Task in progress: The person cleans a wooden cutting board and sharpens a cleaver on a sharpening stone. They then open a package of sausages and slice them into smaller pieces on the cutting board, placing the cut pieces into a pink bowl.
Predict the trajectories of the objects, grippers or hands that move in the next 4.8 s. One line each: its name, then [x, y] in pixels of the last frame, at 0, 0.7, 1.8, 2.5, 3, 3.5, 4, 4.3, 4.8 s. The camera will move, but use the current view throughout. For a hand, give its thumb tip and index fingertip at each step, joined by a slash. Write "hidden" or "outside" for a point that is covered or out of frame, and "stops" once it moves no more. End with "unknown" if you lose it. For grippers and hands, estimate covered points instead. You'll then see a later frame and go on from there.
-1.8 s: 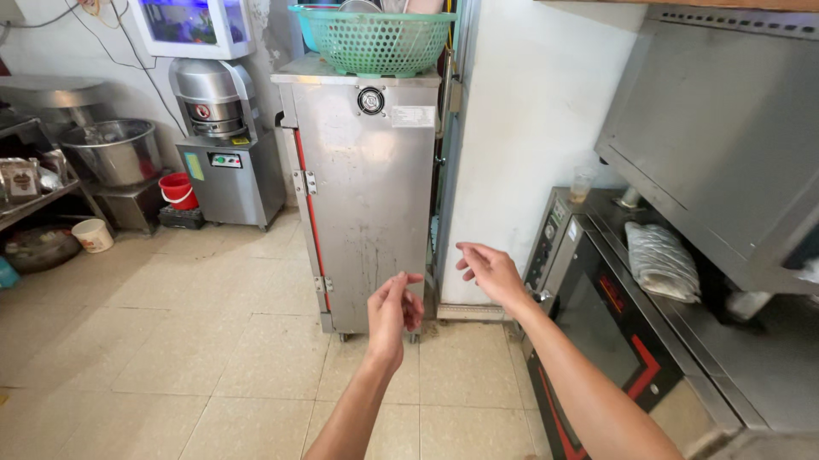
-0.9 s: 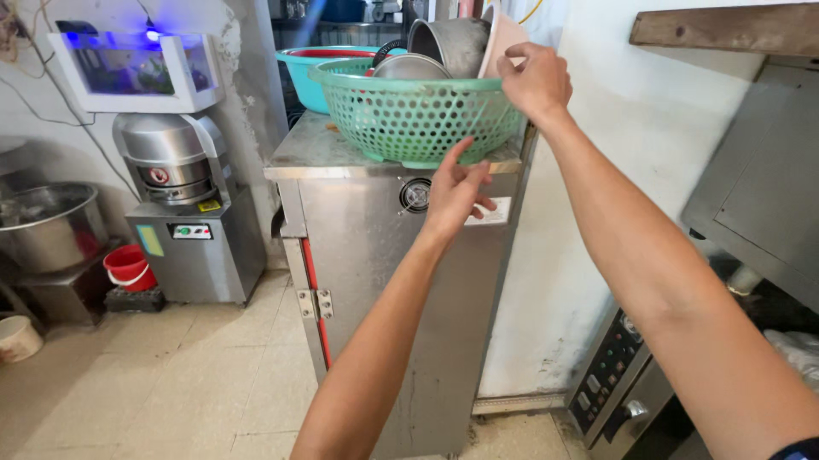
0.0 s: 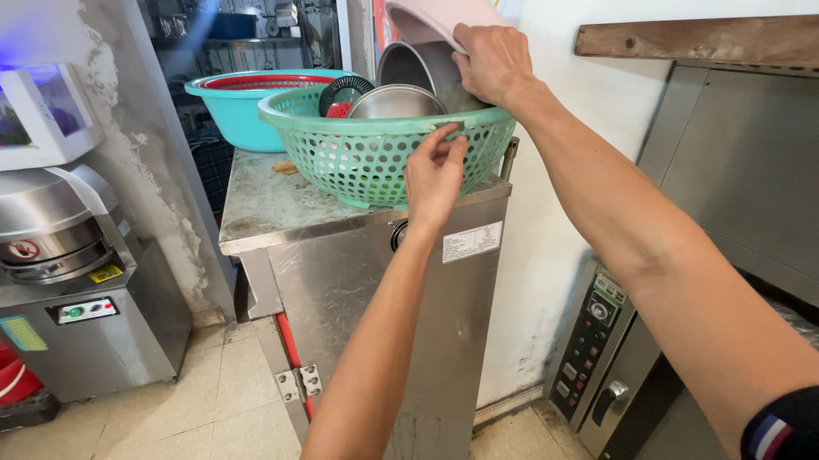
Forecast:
pink plastic bowl: [442, 19] [742, 141] hidden hidden hidden hidden hidden hidden hidden
left hand: [464, 139]/[456, 126] [609, 267]/[632, 268] unknown
right hand: [457, 55]/[467, 48] outside unknown

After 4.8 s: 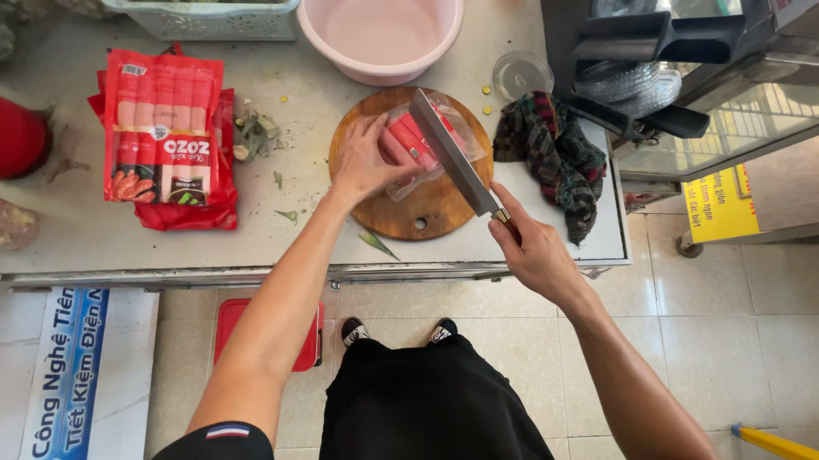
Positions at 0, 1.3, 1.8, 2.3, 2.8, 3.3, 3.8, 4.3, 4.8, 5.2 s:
wooden-handled cleaver: [461, 164] [496, 198] [496, 107] [481, 98] [487, 110] [487, 110] [487, 110] [475, 104] [488, 111] [412, 145]
clear plastic sausage pack: [422, 141] [429, 138] [417, 150] [423, 140] [409, 153] [403, 158] [400, 157] [397, 159] [387, 167] [387, 168]
left hand: [416, 176]/[380, 114] [418, 180]/[377, 116] [389, 184]/[408, 150] [391, 175]/[412, 143] [398, 181]/[398, 159] [403, 190]/[401, 161] [378, 189]/[377, 153] [405, 149]/[400, 155] [378, 164]/[371, 156] [383, 165]/[379, 158]
right hand: [495, 226]/[497, 184] [541, 237]/[527, 200] [507, 175]/[502, 141] [489, 157]/[486, 129] [420, 161]/[419, 145] [418, 152]/[423, 146] [420, 159]/[422, 156] [475, 154]/[481, 134] [503, 159]/[514, 139] [445, 204]/[438, 189]

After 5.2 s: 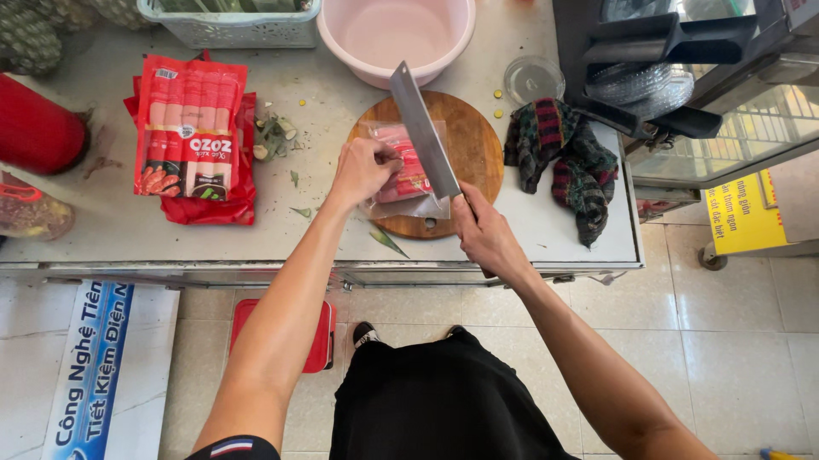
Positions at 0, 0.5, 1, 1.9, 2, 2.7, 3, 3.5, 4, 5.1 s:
wooden-handled cleaver: [430, 143] [426, 165] [437, 195] [506, 127] [504, 126] [463, 118] [376, 117] [323, 105] [332, 114] [436, 145]
clear plastic sausage pack: [404, 166] [398, 165] [407, 160] [415, 166] [415, 166] [396, 170] [332, 175] [296, 178] [291, 172] [291, 172]
pink sausage: hidden hidden hidden hidden hidden hidden hidden hidden [268, 166] [417, 149]
left hand: [400, 164]/[397, 156] [395, 161]/[393, 155] [384, 164]/[387, 161] [416, 168]/[428, 161] [416, 165]/[430, 155] [412, 172]/[412, 161] [334, 190]/[331, 183] [304, 181]/[318, 157] [278, 142]/[272, 137] [422, 165]/[422, 157]
right hand: [459, 202]/[454, 188] [452, 220]/[450, 207] [469, 256]/[466, 237] [507, 189]/[512, 157] [506, 189]/[512, 158] [434, 171]/[438, 177] [360, 186]/[368, 185] [329, 172]/[339, 174] [355, 189]/[365, 183] [456, 199]/[457, 174]

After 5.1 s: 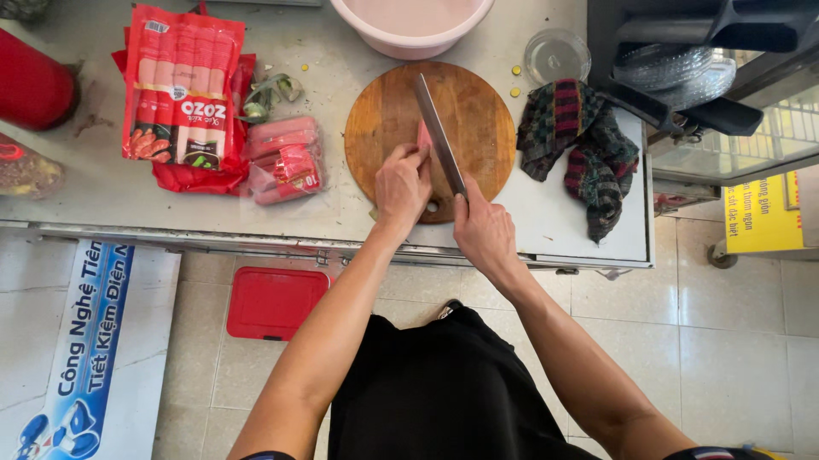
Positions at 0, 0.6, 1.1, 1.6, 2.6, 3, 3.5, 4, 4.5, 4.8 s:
wooden-handled cleaver: [443, 144] [438, 132] [437, 136] [447, 139] [438, 131] [434, 135] [436, 140] [480, 155] [402, 152] [381, 156]
pink sausage: [424, 141] [412, 138] [414, 140] [409, 132] [419, 136] [420, 135] [419, 142] [374, 33] outside outside
left hand: [427, 159]/[428, 150] [424, 175]/[427, 171] [423, 172]/[427, 165] [432, 172]/[428, 163] [428, 169]/[428, 162] [426, 175]/[429, 166] [426, 177]/[421, 171] [398, 59]/[403, 60] [270, 148]/[266, 147] [287, 171]/[292, 160]
right hand: [459, 200]/[462, 173] [450, 189]/[454, 169] [450, 193]/[451, 168] [459, 199]/[460, 169] [447, 179]/[454, 164] [444, 184]/[446, 165] [446, 193]/[446, 175] [475, 193]/[477, 191] [413, 197]/[414, 191] [395, 198]/[395, 185]

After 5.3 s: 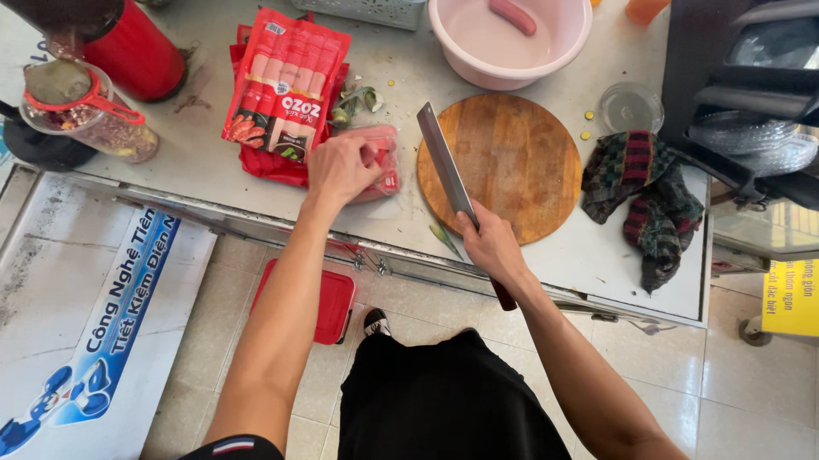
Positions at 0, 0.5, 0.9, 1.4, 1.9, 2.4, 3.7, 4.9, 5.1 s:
wooden-handled cleaver: [450, 174] [514, 170] [522, 173] [510, 165] [509, 162] [511, 166] [507, 165] [548, 186] [535, 183]
pink sausage: [369, 156] [474, 174] [507, 167] [511, 170] [522, 165] [530, 162] [511, 166] [535, 90] [447, 30]
left hand: [377, 162]/[369, 157] [488, 142]/[474, 155] [496, 173]/[497, 165] [498, 187]/[495, 189] [498, 197]/[502, 193] [502, 193]/[504, 189] [494, 184]/[496, 178] [529, 84]/[522, 99] [496, 72]/[480, 66]
right hand: [460, 213]/[458, 203] [515, 212]/[516, 199] [527, 220]/[528, 216] [516, 209]/[519, 200] [516, 207]/[518, 196] [522, 213]/[522, 196] [516, 211]/[518, 197] [546, 227]/[545, 222] [536, 224]/[535, 217]

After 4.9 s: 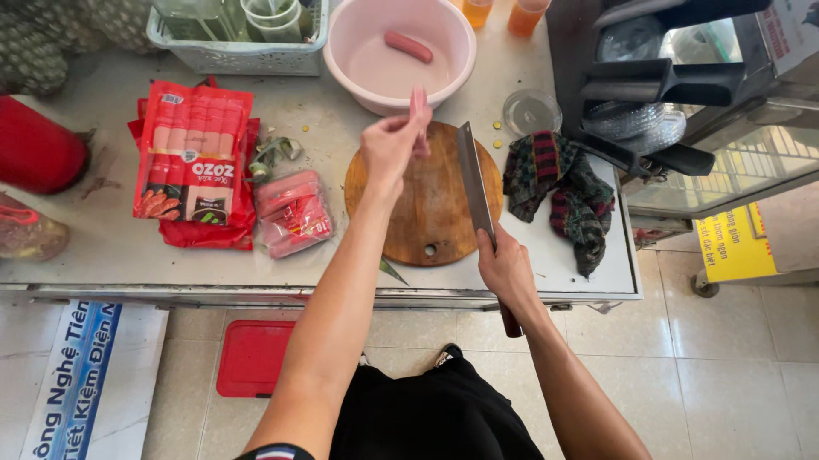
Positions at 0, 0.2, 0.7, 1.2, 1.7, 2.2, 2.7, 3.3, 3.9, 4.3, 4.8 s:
wooden-handled cleaver: [477, 192] [465, 192] [398, 189] [381, 198] [378, 200] [393, 177] [397, 179] [416, 188] stops
clear plastic sausage pack: [293, 213] [293, 213] [288, 212] [279, 218] [286, 219] [288, 221] [291, 221] [304, 225] [305, 230] stops
pink sausage: [418, 118] [318, 86] stops
left hand: [426, 108]/[426, 121] [395, 103]/[381, 99] [287, 221]/[291, 217] [289, 221]/[290, 209] [306, 214]/[307, 204] [319, 226]/[308, 208] [315, 226]/[304, 202] [330, 223]/[313, 199] [322, 240]/[320, 217] [299, 218]/[290, 207] [308, 229]/[297, 231]
right hand: [480, 231]/[480, 226] [469, 231]/[469, 225] [411, 231]/[409, 221] [395, 237]/[392, 226] [393, 237]/[390, 223] [405, 224]/[406, 188] [405, 221]/[403, 194] [341, 200]/[336, 180] [339, 190]/[343, 190] [337, 192]/[340, 191] [343, 232]/[348, 242]

